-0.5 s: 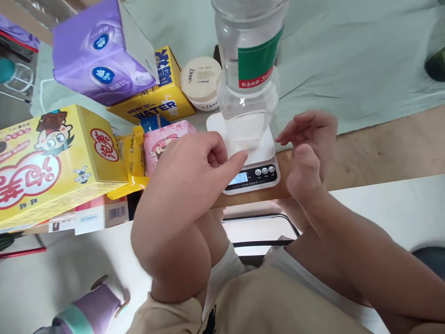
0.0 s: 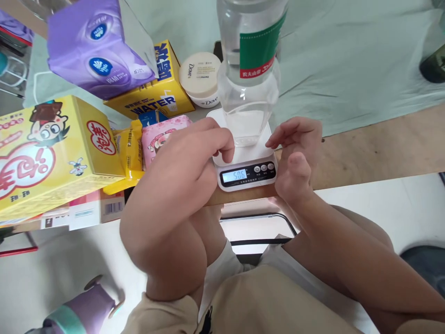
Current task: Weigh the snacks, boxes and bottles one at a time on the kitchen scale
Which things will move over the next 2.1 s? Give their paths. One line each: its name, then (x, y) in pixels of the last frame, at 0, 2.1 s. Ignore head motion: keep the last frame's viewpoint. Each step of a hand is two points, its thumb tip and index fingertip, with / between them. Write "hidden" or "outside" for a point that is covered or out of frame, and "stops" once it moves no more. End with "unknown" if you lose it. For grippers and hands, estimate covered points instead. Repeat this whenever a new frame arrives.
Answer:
clear water bottle with green label: (250, 65) (254, 56)
left hand: (202, 165)/(221, 169) (261, 124)/(244, 69)
right hand: (290, 155)/(278, 131) (244, 147)/(263, 127)

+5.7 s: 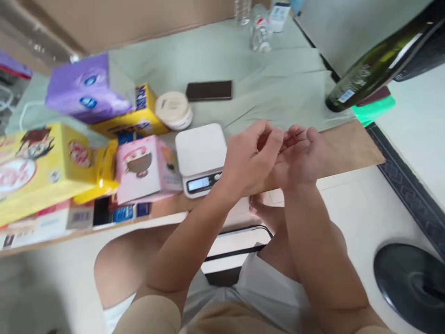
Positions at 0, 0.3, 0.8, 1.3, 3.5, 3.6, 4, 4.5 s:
dark green pump bottle: (379, 67) (379, 67) (385, 53) (355, 73) (145, 119) (145, 119) (159, 137) (176, 139)
left hand: (282, 133)/(275, 151) (352, 93)/(340, 85) (374, 92)/(361, 70) (359, 109)/(335, 93) (138, 201)/(155, 192) (121, 207)/(136, 201) outside/(52, 218) (26, 211)/(96, 185)
right hand: (315, 127)/(296, 135) (355, 141)/(339, 142) (384, 155)/(368, 151) (365, 145)/(350, 143) unknown

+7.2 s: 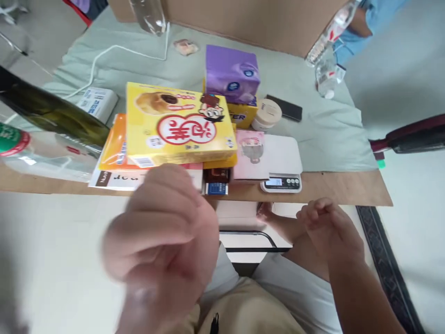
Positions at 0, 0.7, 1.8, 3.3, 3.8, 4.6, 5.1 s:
cream Dove jar: (267, 114) (267, 114) (270, 118) (302, 144) (302, 144) (335, 152) (335, 156)
right hand: (325, 208)/(315, 210) (345, 154)/(342, 156) (331, 145)/(320, 152) (329, 157)/(324, 161) (323, 150)/(319, 145) (321, 158)/(350, 147) (336, 162)/(381, 149)

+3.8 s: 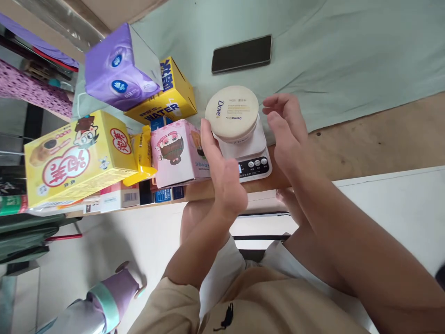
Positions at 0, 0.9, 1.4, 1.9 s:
cream Dove jar: (233, 116) (320, 97) (342, 97) (342, 97)
left hand: (224, 162)/(205, 120) (259, 182)/(264, 137) (209, 216)/(215, 182) (169, 202)/(158, 191)
right hand: (267, 115)/(263, 107) (287, 122)/(344, 76) (317, 119)/(417, 52) (199, 170)/(196, 147)

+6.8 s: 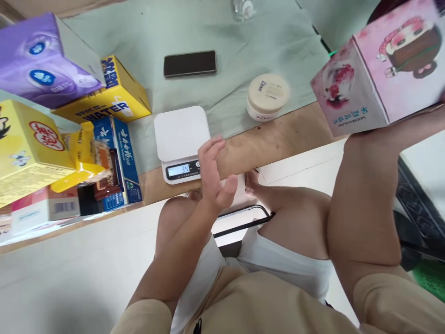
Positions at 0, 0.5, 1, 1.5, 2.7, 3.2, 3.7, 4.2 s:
pink cartoon box: (386, 72) (368, 98) (356, 103) stops
yellow cream puff snack box: (31, 150) (31, 150) (31, 150) (31, 150) (168, 130) (175, 127) (175, 127) (193, 113)
left hand: (235, 181)/(224, 142) (237, 182)/(233, 147) (234, 183)/(233, 150) (63, 253)/(66, 218) (128, 169)/(133, 147) (131, 174)/(132, 146) (138, 171)/(135, 145) (158, 218)/(146, 153)
right hand: outside/(418, 99) (429, 99)/(412, 103) unknown

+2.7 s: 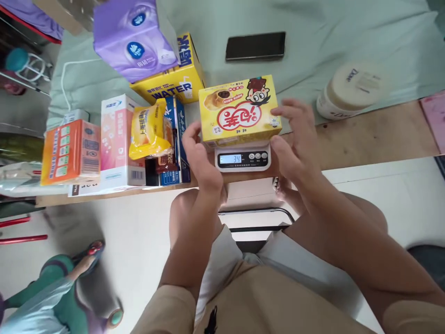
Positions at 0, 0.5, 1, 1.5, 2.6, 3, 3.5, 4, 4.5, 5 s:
yellow cream puff snack box: (240, 111) (240, 110) (240, 110) (266, 95) (391, 123) (379, 135) stops
small yellow packet: (149, 130) (149, 130) (149, 130) (149, 130) (149, 130) (149, 130) (149, 130) (149, 130) (171, 113) (253, 114)
left hand: (198, 146)/(198, 125) (194, 151)/(193, 125) (202, 149)/(196, 123) (239, 200)/(230, 131) (375, 162)/(380, 139) (373, 165)/(377, 162) (143, 139)/(148, 131) unknown
right hand: (270, 141)/(269, 118) (296, 114)/(293, 97) (283, 120)/(278, 103) (316, 113)/(302, 91) (403, 143)/(396, 124) (392, 149)/(383, 134) (235, 170)/(225, 164) (154, 164)/(138, 134) (168, 149)/(171, 146) (256, 131)/(259, 130)

